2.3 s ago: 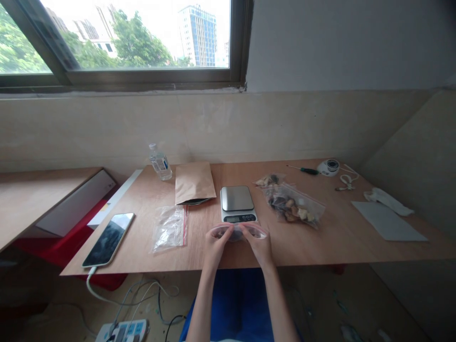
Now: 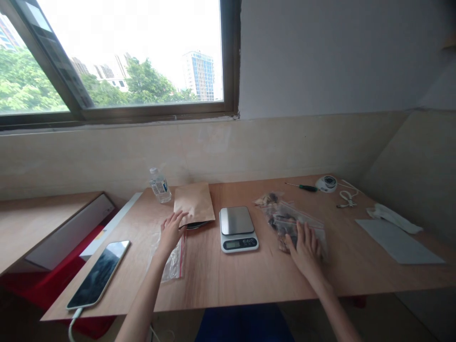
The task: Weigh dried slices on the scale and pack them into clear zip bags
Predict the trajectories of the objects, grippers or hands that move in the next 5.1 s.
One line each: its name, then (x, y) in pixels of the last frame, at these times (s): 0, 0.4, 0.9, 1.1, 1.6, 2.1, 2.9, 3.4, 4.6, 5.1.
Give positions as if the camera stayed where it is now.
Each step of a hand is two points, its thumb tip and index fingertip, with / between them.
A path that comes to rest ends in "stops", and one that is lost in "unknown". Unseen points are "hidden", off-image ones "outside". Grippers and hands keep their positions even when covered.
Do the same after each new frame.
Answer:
brown kraft paper pouch: (194, 204) (197, 202) (202, 209) (205, 213) (204, 212) (202, 206) (202, 205) (202, 210) (201, 211) (205, 220)
left hand: (185, 224)/(189, 214) (189, 211)/(192, 207) (198, 222)/(200, 219) (202, 229)/(205, 225) (198, 225)/(201, 221) (196, 216)/(198, 213) (195, 216)/(197, 214) (196, 224)/(198, 221) (194, 227)/(195, 223) (197, 242)/(199, 236)
right hand: (288, 236)/(298, 223) (229, 228)/(223, 215) unknown

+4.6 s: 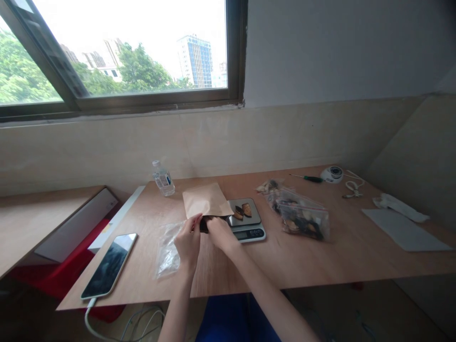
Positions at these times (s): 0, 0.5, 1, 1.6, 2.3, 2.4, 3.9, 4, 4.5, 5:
brown kraft paper pouch: (207, 203) (211, 212) (209, 209) (208, 203) (206, 201) stops
bunch of dark dried slices: hidden hidden (204, 231) (210, 224) (243, 217) (243, 217) (251, 216) stops
left hand: (199, 219)/(200, 215) (204, 234)/(205, 228) (198, 222)/(198, 218) (200, 217)/(201, 213) (199, 217)/(199, 213) (200, 219)/(200, 216) (195, 219)/(195, 215) stops

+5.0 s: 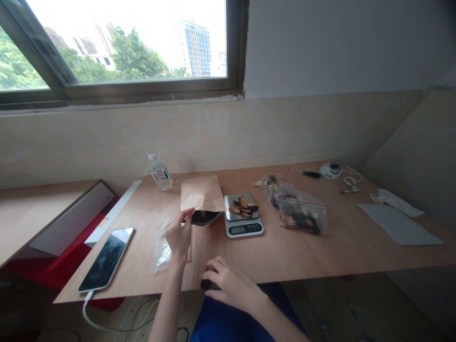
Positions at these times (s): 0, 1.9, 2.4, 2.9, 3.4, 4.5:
left hand: (192, 213)/(193, 209) (202, 213)/(203, 209) (194, 207)/(194, 204) (199, 213)/(200, 209) (199, 218)/(200, 214) (189, 215)/(189, 212)
right hand: (207, 297)/(200, 281) (212, 217)/(205, 220) (235, 217)/(230, 213) (216, 227)/(205, 222) (209, 219)/(201, 215) (236, 216)/(238, 214)

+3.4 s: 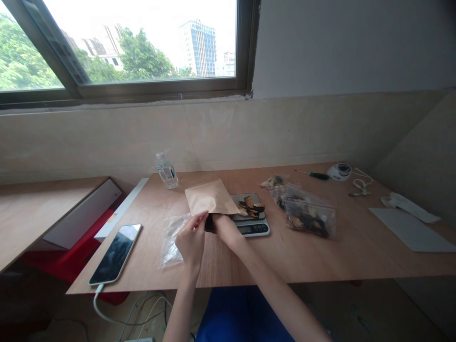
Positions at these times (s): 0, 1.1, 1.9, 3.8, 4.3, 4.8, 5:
left hand: (205, 216)/(206, 212) (195, 213)/(195, 210) (197, 212)/(197, 208) (201, 222)/(201, 218) (205, 229)/(206, 225) (203, 228)/(203, 223) (202, 227)/(202, 221)
right hand: (214, 218)/(206, 214) (242, 215)/(244, 214) (209, 226)/(199, 224) (205, 226)/(197, 225) unknown

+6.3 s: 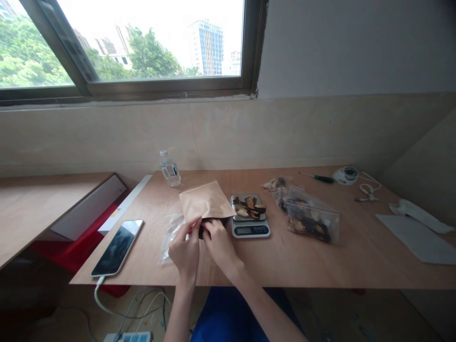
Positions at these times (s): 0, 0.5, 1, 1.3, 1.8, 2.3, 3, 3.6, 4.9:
brown kraft paper pouch: (206, 204) (205, 204) (202, 201) (202, 200) (202, 202) (204, 189) stops
clear zip bag with red seal: (170, 237) (170, 237) (170, 237) (170, 237) (170, 237) (170, 237) (181, 234) (234, 230) (227, 216)
left hand: (198, 223)/(197, 217) (200, 223)/(200, 218) (192, 215)/(191, 211) (193, 215)/(193, 211) (193, 218)/(193, 213) (198, 215)/(201, 210) (193, 235)/(188, 235) (227, 250)/(223, 247) (212, 220)/(210, 214)
right hand: (206, 228)/(196, 226) (214, 226)/(202, 221) (235, 216)/(228, 214) (233, 224)/(225, 220) (215, 256)/(206, 262) (227, 267)/(216, 276) (219, 281)/(211, 290) (228, 242)/(223, 237) (256, 211)/(255, 203)

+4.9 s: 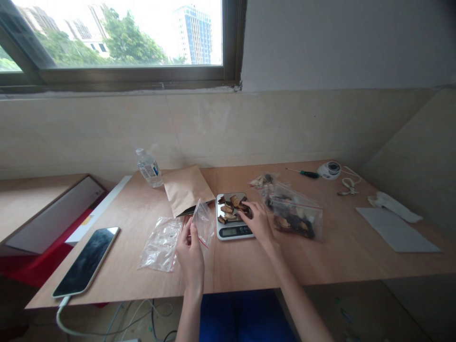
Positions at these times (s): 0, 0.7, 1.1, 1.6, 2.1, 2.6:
handful of dried slices: (244, 209) (203, 227) (203, 229) (203, 232) (208, 231) (208, 232)
handful of dried slices: (227, 215) (226, 214) (226, 214) (226, 208) (224, 198) (204, 222)
left hand: (194, 224)/(193, 217) (190, 228)/(191, 221) (187, 230)/(190, 223) (190, 230)/(193, 223) (196, 228)/(198, 223) (197, 230)/(204, 230)
right hand: (242, 210)/(242, 203) (221, 217)/(215, 207) (223, 217)/(221, 210) (227, 211)/(222, 206) (221, 199)/(219, 192) (213, 206)/(207, 204)

